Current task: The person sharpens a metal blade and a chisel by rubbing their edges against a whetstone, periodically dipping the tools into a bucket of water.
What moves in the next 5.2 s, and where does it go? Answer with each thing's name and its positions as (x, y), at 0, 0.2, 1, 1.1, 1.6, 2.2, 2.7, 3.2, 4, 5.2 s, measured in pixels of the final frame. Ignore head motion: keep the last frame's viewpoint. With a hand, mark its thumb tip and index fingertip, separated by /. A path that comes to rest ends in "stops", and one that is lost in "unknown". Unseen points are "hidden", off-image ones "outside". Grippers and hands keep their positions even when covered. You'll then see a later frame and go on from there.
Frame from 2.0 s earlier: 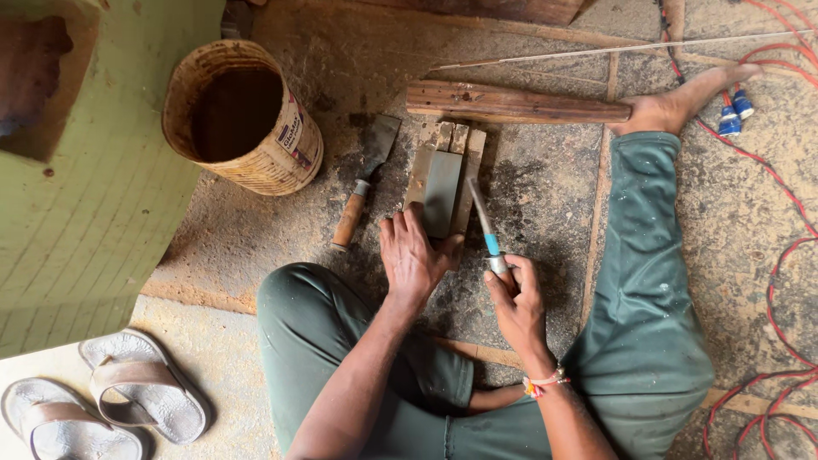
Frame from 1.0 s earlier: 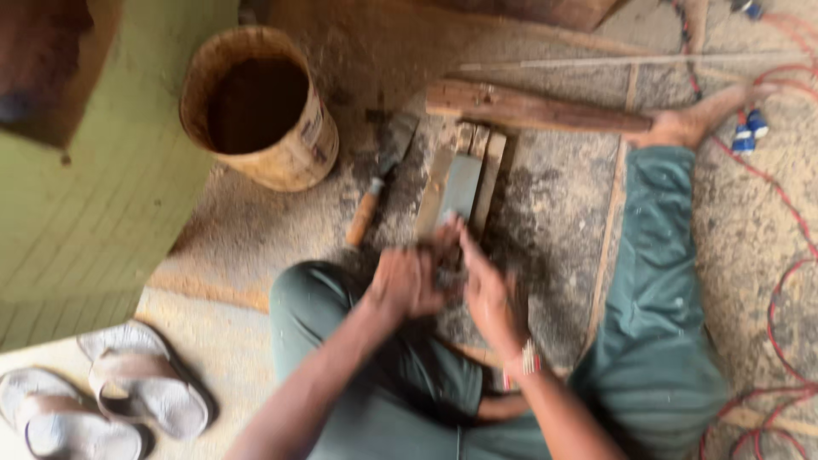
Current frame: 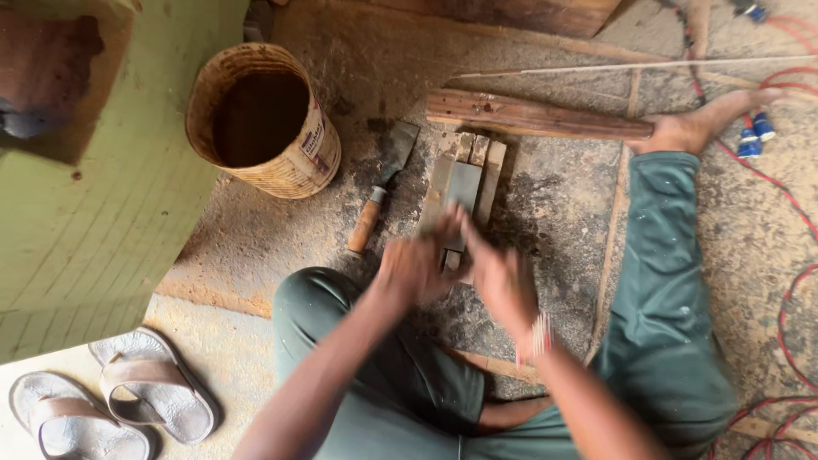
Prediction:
narrow chisel with blue band: (481, 249) (479, 258) (492, 232) (492, 281) (494, 280) (491, 273) (491, 267) (490, 274) (506, 209) (495, 276)
left hand: (469, 276)/(463, 223) (457, 290)/(451, 227) (463, 261)/(459, 200) (464, 314)/(450, 248) (468, 306)/(457, 241) (468, 295)/(458, 228) (468, 302)/(444, 243) (469, 293)/(455, 237) (487, 233)/(479, 179) (464, 305)/(450, 237)
right hand: (483, 253)/(465, 214) (482, 267)/(471, 227) (492, 225)/(467, 196) (491, 290)/(467, 251) (494, 276)/(477, 240) (484, 277)/(471, 244) (494, 271)/(464, 238) (493, 276)/(468, 244) (503, 211)/(489, 176) (491, 278)/(464, 245)

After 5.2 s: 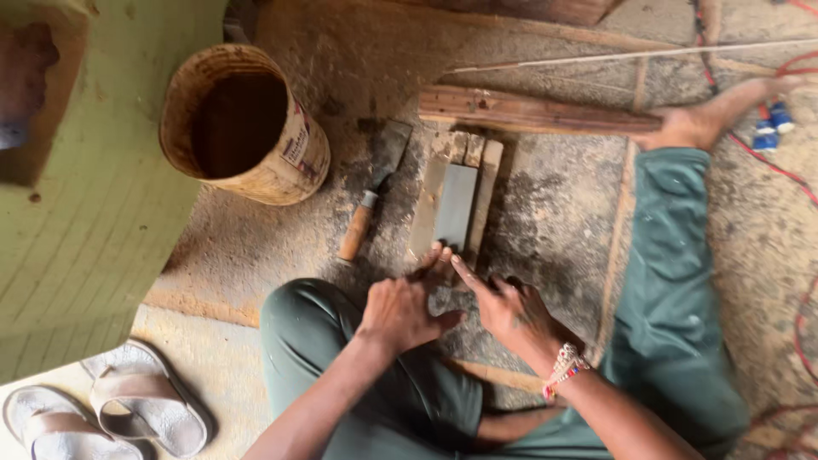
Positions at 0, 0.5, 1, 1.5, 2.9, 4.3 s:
narrow chisel with blue band: (493, 281) (489, 285) (492, 285) (492, 288) (492, 257) (514, 263)
left hand: (461, 312)/(446, 241) (456, 316)/(441, 243) (463, 311)/(445, 247) (467, 315)/(454, 241) (465, 296)/(454, 227) (464, 206)/(452, 193)
right hand: (489, 283)/(460, 249) (477, 285)/(456, 250) (480, 282)/(462, 244) (498, 296)/(468, 252) (491, 261)/(462, 225) (502, 318)/(510, 309)

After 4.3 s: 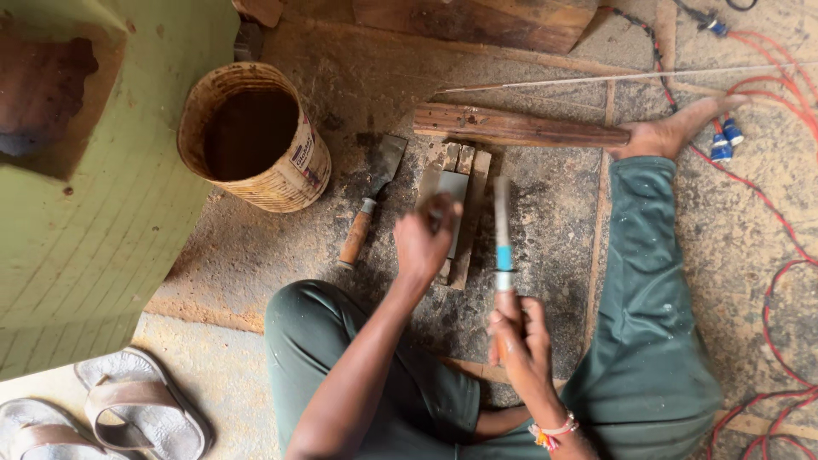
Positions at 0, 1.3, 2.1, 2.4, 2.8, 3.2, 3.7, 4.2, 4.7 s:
narrow chisel with blue band: (504, 264) (494, 263) (491, 286) (500, 220) (493, 273) (487, 306) stops
left hand: (455, 213)/(443, 202) (453, 251)/(410, 219) (540, 288)/(521, 285) (556, 212)/(524, 225) (533, 274)/(489, 282) (533, 304)/(506, 315) (530, 301)/(497, 316) (524, 303)/(495, 315) (537, 316)/(511, 322)
right hand: (495, 317)/(502, 309) (493, 312)/(505, 303) (494, 323)/(498, 307) (507, 249)/(515, 235) (506, 315)/(508, 289) (496, 347)/(503, 325) (491, 343)/(496, 322) (489, 344)/(495, 325) (494, 353)/(503, 324)

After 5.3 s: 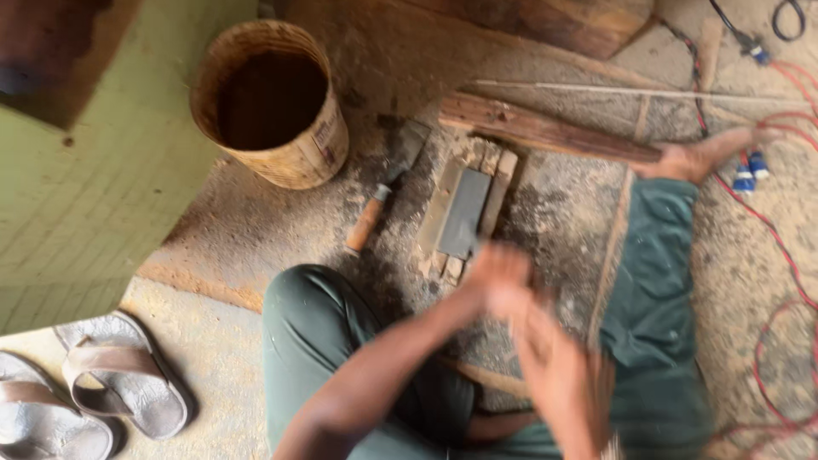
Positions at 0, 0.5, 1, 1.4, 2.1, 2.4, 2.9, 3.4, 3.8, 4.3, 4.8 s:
narrow chisel with blue band: (505, 281) (493, 283) (493, 281) (486, 309) (513, 232) (485, 308) (486, 310) (495, 311) (520, 251) (512, 245) (504, 249)
left hand: (550, 299)/(516, 290) (538, 294)/(506, 288) (535, 296)/(515, 294) (529, 308)/(498, 304) (559, 234)/(536, 242) (533, 301)/(506, 309) (529, 317)/(513, 319) (549, 308)/(506, 325) (567, 244)/(532, 271) (549, 240)/(511, 261) (550, 254)/(523, 264)
right hand: (518, 329)/(525, 309) (510, 338)/(514, 318) (505, 326)/(509, 307) (490, 345)/(508, 325) (523, 267)/(527, 261) (493, 345)/(507, 322) (497, 346)/(508, 325) (504, 352)/(518, 329) (530, 293)/(539, 281) (517, 285)/(527, 273) (515, 293)/(523, 270)

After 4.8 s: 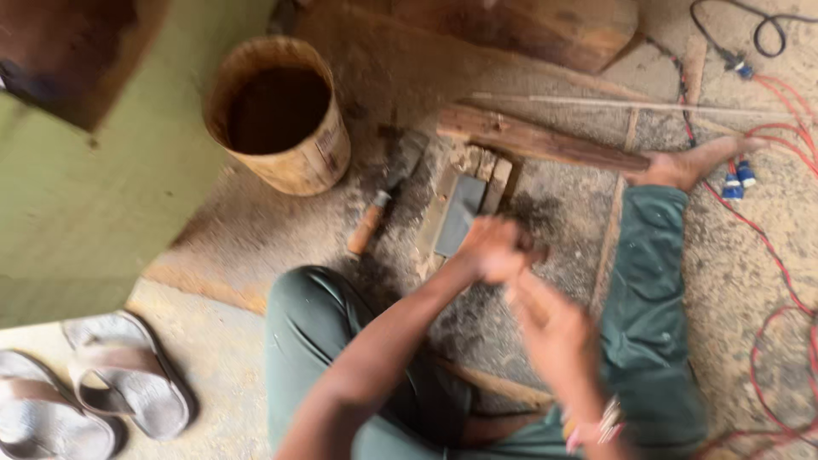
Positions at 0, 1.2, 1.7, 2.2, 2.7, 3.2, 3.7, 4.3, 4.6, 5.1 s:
narrow chisel with blue band: (501, 252) (492, 311) (485, 308) (481, 313) (484, 315) (520, 251) (489, 272) (483, 275) (483, 275) (530, 277)
left hand: (545, 257)/(520, 268) (535, 317)/(504, 323) (528, 315)/(513, 310) (518, 320)/(497, 323) (522, 318)/(498, 323) (563, 259)/(538, 255) (457, 213)/(434, 184) (445, 203)/(428, 188) (446, 203)/(432, 187) (437, 188)/(426, 181)
right hand: (511, 293)/(519, 271) (499, 354)/(509, 338) (493, 351)/(506, 327) (486, 355)/(500, 330) (488, 349)/(502, 331) (516, 294)/(528, 287) (494, 312)/(506, 299) (489, 317)/(503, 304) (489, 316)/(504, 303) (523, 316)/(510, 299)

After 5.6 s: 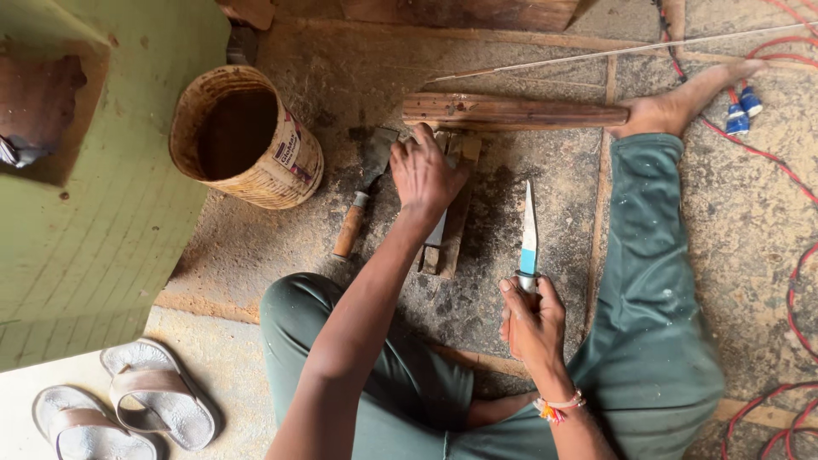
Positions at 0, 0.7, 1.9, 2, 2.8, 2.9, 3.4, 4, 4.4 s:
narrow chisel with blue band: (527, 262) (504, 262) (458, 270) (467, 231) (460, 279) (462, 274) (460, 274) (465, 250) (456, 282)
left hand: (463, 167)/(413, 120) (442, 240)/(406, 219) (452, 293)/(432, 229) (457, 252)/(438, 198) (439, 307)/(432, 246) (443, 296)/(437, 225) (446, 296)/(437, 231) (446, 265)/(441, 207) (435, 303)/(424, 236)
right hand: (504, 286)/(512, 288) (494, 285)/(499, 288) (457, 274)/(439, 236) (472, 243)/(449, 200) (459, 282)/(443, 240) (466, 285)/(449, 243) (460, 288)/(444, 245) (464, 252)/(445, 207) (455, 290)/(439, 248)

